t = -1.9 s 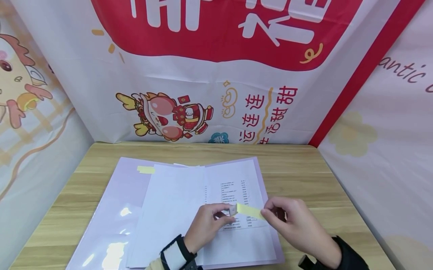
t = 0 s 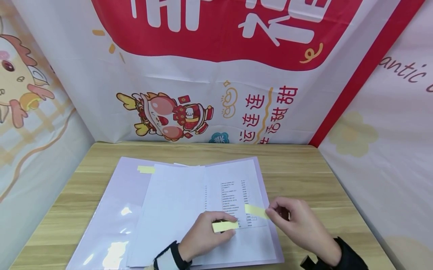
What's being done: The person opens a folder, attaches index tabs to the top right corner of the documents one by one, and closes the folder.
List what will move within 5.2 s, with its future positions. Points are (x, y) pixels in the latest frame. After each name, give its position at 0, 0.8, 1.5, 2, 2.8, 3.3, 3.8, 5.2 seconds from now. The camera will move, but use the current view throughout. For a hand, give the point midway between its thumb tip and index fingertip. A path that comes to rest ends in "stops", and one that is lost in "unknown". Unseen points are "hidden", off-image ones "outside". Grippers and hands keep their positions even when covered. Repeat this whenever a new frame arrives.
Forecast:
yellow index tab: (256, 211) (252, 217) (248, 219) (248, 219) (256, 193) (263, 170) (258, 168) (258, 175)
pad of yellow index tabs: (225, 226) (231, 267) hidden hidden hidden hidden hidden hidden
left hand: (234, 227) outside unknown
right hand: (263, 213) (258, 217) (256, 221) (256, 221) (261, 192) (266, 170) (262, 170) (258, 176)

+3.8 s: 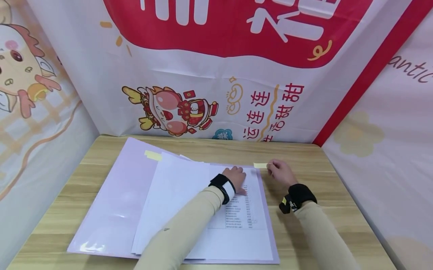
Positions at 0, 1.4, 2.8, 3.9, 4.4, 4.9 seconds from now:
yellow index tab: (262, 166) (262, 172) (258, 172) stops
right hand: (265, 167) (261, 173) (262, 173) (254, 172) (255, 173) (258, 174)

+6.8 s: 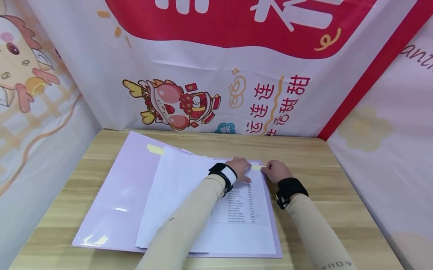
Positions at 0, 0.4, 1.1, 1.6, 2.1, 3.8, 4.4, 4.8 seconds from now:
yellow index tab: (259, 167) (263, 166) (275, 152) stops
left hand: (247, 173) (234, 167) (170, 181) (120, 206) (117, 220) (121, 227) stops
right hand: (262, 171) (262, 169) (230, 194) (176, 236) (141, 243) unknown

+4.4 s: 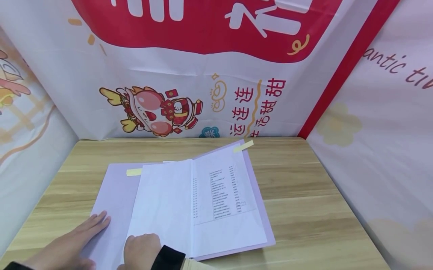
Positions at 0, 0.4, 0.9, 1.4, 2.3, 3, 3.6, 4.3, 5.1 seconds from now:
bunch of tabbed white pages: (162, 208) (164, 207) (165, 200) (166, 189) (213, 197) (218, 203) (217, 204) (222, 204) (222, 204)
right hand: (127, 260) (126, 254) (130, 236) (165, 224) (242, 238) (258, 244) (257, 246) stops

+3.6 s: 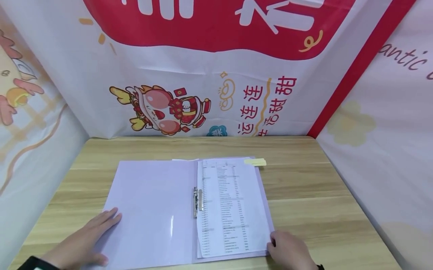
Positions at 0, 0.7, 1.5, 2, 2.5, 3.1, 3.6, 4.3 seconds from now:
left hand: (113, 238) (115, 238) (114, 240) (118, 238) (121, 238) (101, 206) (81, 196) (91, 212)
right hand: (267, 247) (268, 248) (267, 248) (271, 241) (254, 219) (224, 195) (204, 194) (203, 199)

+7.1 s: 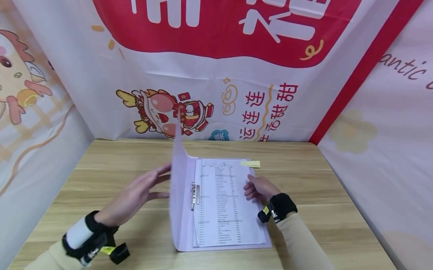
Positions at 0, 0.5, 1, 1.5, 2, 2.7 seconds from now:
lavender plastic folder: (206, 195) (219, 191) (225, 197) stops
left hand: (162, 168) (194, 192) (199, 204) (202, 207) stops
right hand: (243, 182) (248, 179) (257, 179) (252, 189) stops

